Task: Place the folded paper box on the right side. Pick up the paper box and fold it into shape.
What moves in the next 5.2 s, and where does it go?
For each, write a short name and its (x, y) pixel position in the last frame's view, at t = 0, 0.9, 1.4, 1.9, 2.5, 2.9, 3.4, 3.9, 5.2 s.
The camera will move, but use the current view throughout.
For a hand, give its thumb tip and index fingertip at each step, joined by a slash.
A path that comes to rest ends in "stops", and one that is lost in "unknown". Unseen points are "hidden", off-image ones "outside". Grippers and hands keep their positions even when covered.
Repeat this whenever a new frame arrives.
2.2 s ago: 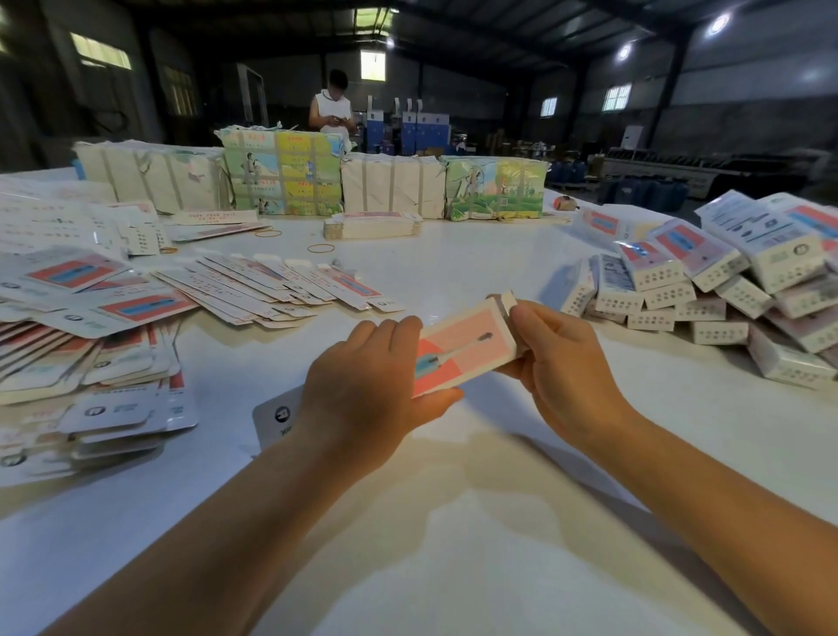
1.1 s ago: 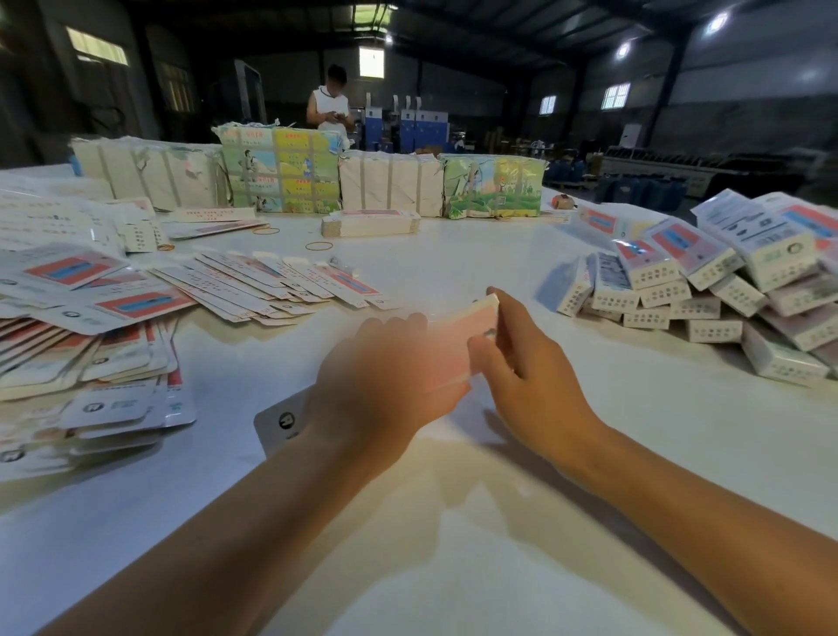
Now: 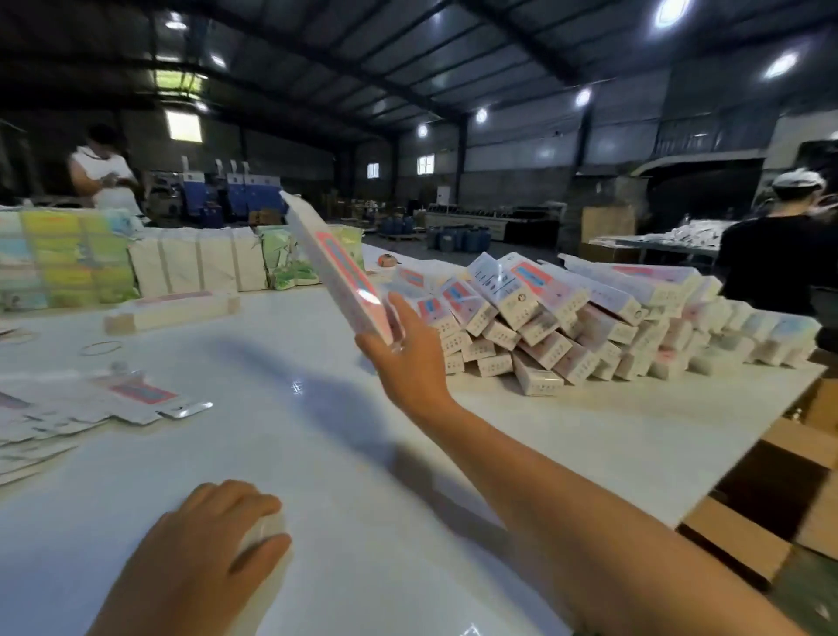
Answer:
pink and white paper box: (343, 273) hidden hidden hidden (511, 284) stops
pink and white paper box: outside outside outside outside (148, 502) (185, 496) (166, 508) (138, 524) (162, 525)
left hand: (285, 540)/(286, 485) (279, 521)/(284, 489) (104, 422)/(103, 429) outside (139, 545)/(161, 515) (175, 513)/(223, 473) (243, 512)/(180, 466) (238, 504)/(169, 483) (256, 506)/(191, 478)
right hand: (358, 329)/(374, 296) (348, 379)/(343, 388) (335, 440)/(339, 436) (337, 450)/(331, 466) (323, 439)/(330, 455) (311, 415)/(311, 423) (314, 410)/(306, 421) (298, 423)/(270, 413) (276, 441)/(266, 433)

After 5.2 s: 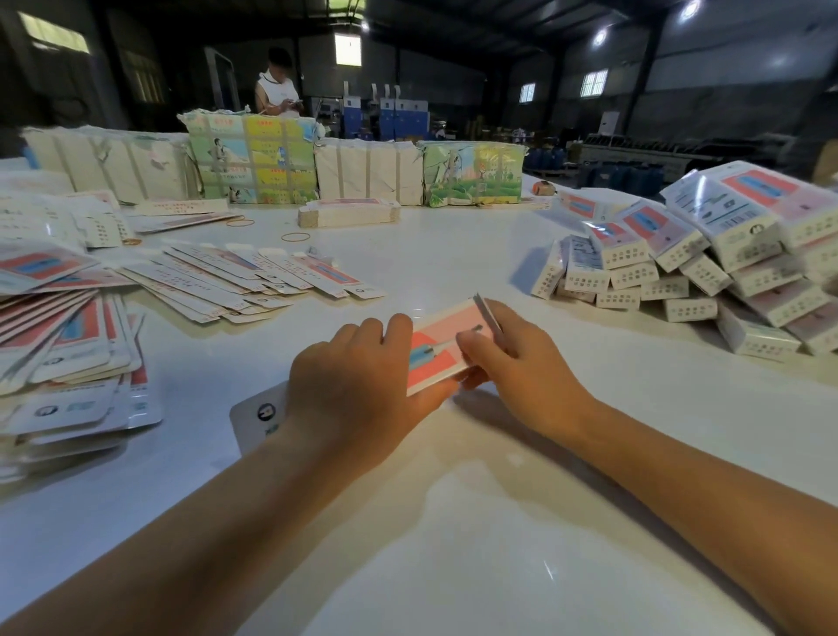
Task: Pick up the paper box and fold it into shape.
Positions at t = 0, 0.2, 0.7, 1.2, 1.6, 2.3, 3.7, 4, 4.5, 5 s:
pink and white paper box: (376, 370) (373, 367) (371, 370) (374, 371) (365, 380) (362, 376) (365, 364) (423, 340) outside outside
left hand: (446, 379)/(388, 342) (439, 379)/(384, 344) (443, 372)/(382, 337) (439, 382)/(383, 330) (445, 372)/(380, 318) (438, 363)/(377, 316) (435, 372)/(367, 321) (430, 376)/(398, 307) (453, 395)/(443, 399) (439, 394)/(445, 388)
right hand: (463, 328)/(452, 319) (458, 315)/(448, 322) (479, 322)/(454, 306) (484, 322)/(467, 281) (473, 324)/(458, 333) (446, 356)/(473, 259) (443, 358)/(448, 291) (469, 359)/(453, 287) outside (557, 246)/(537, 244)

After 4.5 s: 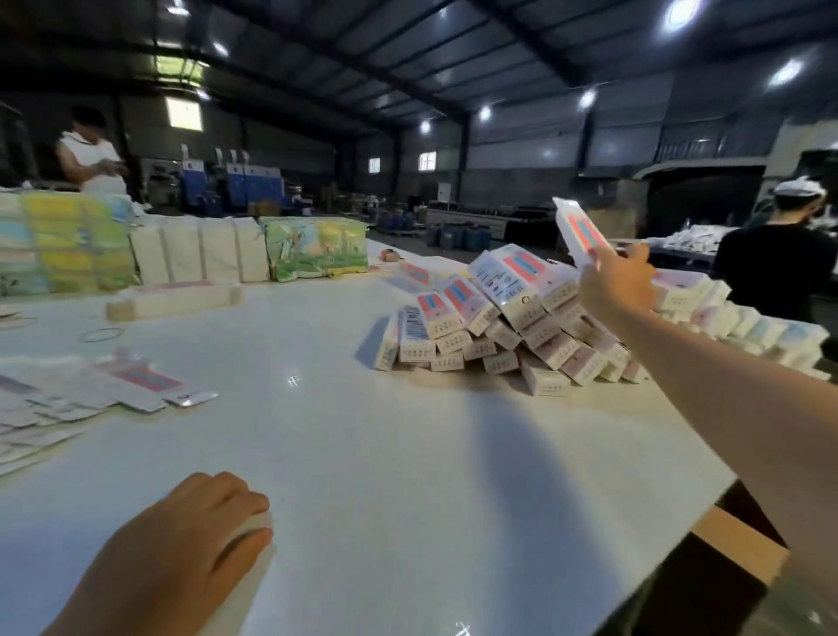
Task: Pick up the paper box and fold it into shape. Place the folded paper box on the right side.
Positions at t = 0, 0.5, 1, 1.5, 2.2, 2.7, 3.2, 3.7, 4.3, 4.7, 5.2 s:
pink and white paper box: (585, 241) (525, 302) stops
pink and white paper box: outside outside outside outside outside outside (265, 470) (218, 487) (166, 485) (184, 492) (188, 507)
left hand: (276, 517)/(272, 518) (258, 521)/(276, 502) (238, 507)/(245, 488) outside outside outside (206, 580)/(220, 463) (246, 538)/(210, 426) (233, 494)/(167, 433) (251, 510)/(177, 475) (257, 522)/(193, 477)
right hand: (599, 264)/(598, 259) (371, 339)/(355, 337) (294, 486)/(277, 500) (313, 485)/(284, 492) (295, 474)/(287, 489) (286, 470)/(281, 484) (350, 409)/(349, 413) (316, 420)/(307, 435) (302, 420)/(300, 435) (314, 434)/(311, 385) (319, 437)/(309, 449)

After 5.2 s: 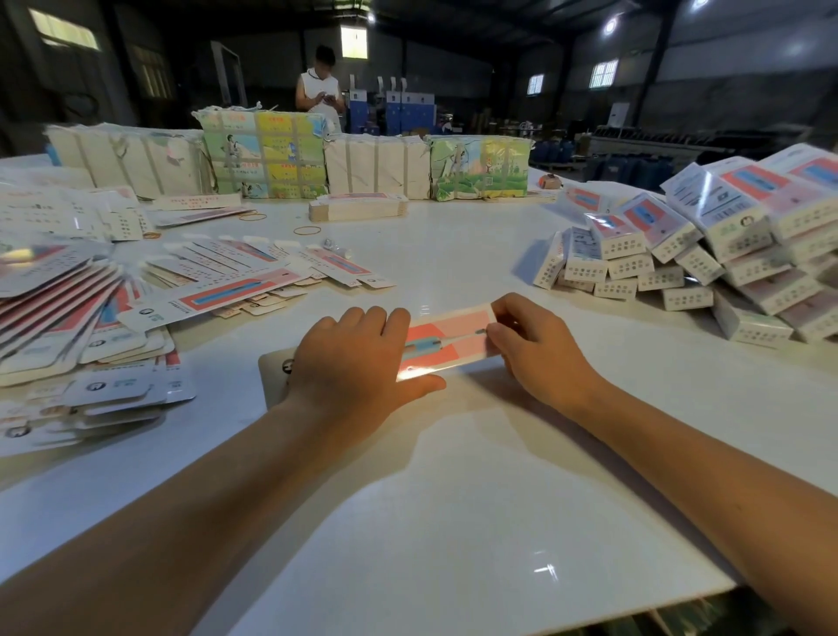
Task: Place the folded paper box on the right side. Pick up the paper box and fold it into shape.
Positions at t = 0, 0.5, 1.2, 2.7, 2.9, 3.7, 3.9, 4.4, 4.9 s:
pink and white paper box: (386, 354) (393, 349) (394, 346) (381, 350) (376, 361) outside (828, 181) stops
pink and white paper box: (212, 296) (212, 296) (212, 296) (212, 296) (212, 296) (212, 296) (212, 296) (212, 296) (227, 287)
left hand: (442, 374)/(390, 333) (456, 362)/(396, 326) (448, 361)/(393, 324) (448, 364)/(389, 328) (448, 380)/(391, 335) (447, 381)/(435, 387) (463, 380)/(453, 379) (440, 383)/(442, 360) (277, 291)/(232, 258)
right hand: (491, 324)/(482, 332) (478, 320)/(467, 320) (504, 301)/(488, 263) (457, 351)/(467, 270) (455, 372)/(452, 308) outside (826, 117)/(815, 116) (481, 341)/(487, 359) (490, 347)/(485, 358)

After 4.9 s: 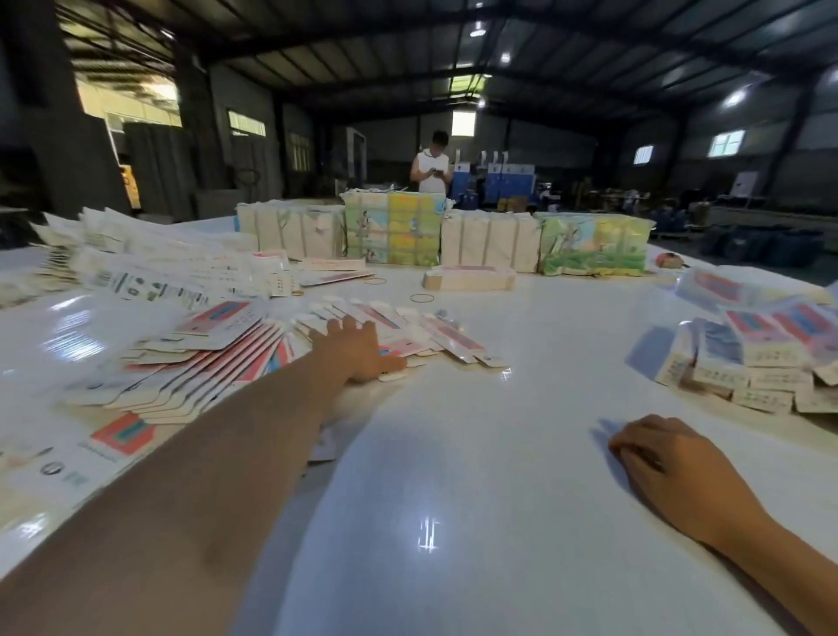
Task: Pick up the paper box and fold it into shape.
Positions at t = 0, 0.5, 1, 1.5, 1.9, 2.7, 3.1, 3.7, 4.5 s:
pink and white paper box: (367, 354) (433, 333) (552, 464) (540, 426) (536, 435) (537, 461) (539, 467) (548, 467) (553, 462)
left hand: (403, 361)/(367, 324) (467, 345)/(432, 309) (585, 491)/(550, 403) (571, 439)/(533, 375) (577, 445)/(532, 384) (599, 477)/(563, 400) (602, 483)/(567, 405) (613, 482)/(571, 410) (607, 479)/(572, 395)
right hand: (624, 454)/(617, 466) (631, 451)/(625, 465) (635, 449)/(618, 432) (654, 429)/(633, 418) (639, 410)/(620, 390) (635, 433)/(629, 439) (632, 440)/(628, 441) (637, 423)/(629, 439) (653, 417)/(630, 405)

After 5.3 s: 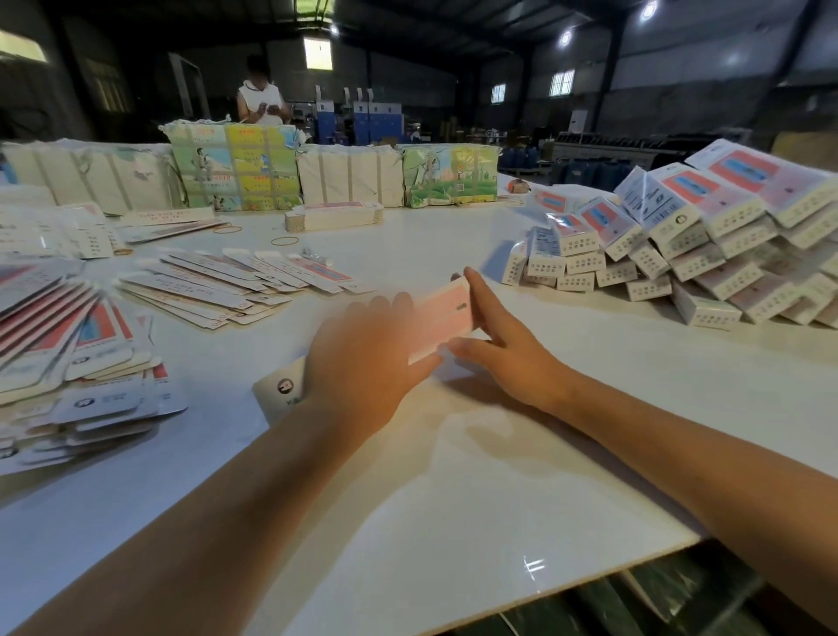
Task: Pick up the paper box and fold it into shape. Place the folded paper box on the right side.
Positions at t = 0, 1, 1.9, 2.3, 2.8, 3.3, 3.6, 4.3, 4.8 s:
pink and white paper box: (375, 345) (829, 69) hidden hidden hidden hidden hidden hidden hidden
pink and white paper box: hidden hidden outside outside outside (296, 233) (425, 331) (389, 317) (380, 349)
left hand: (443, 344)/(407, 284) (465, 360)/(447, 371) (435, 371)/(434, 361) (194, 248)/(185, 249) (85, 292)/(6, 277) (308, 292)/(283, 212) (403, 387)/(395, 310) (347, 303)/(352, 308) (443, 372)/(393, 289)
right hand: (447, 337)/(459, 269) outside (450, 353)/(447, 364) (453, 351)/(451, 348) (457, 350)/(429, 349) (450, 342)/(447, 348) (490, 320)/(471, 320) (467, 304)/(458, 316) (473, 309)/(468, 315)

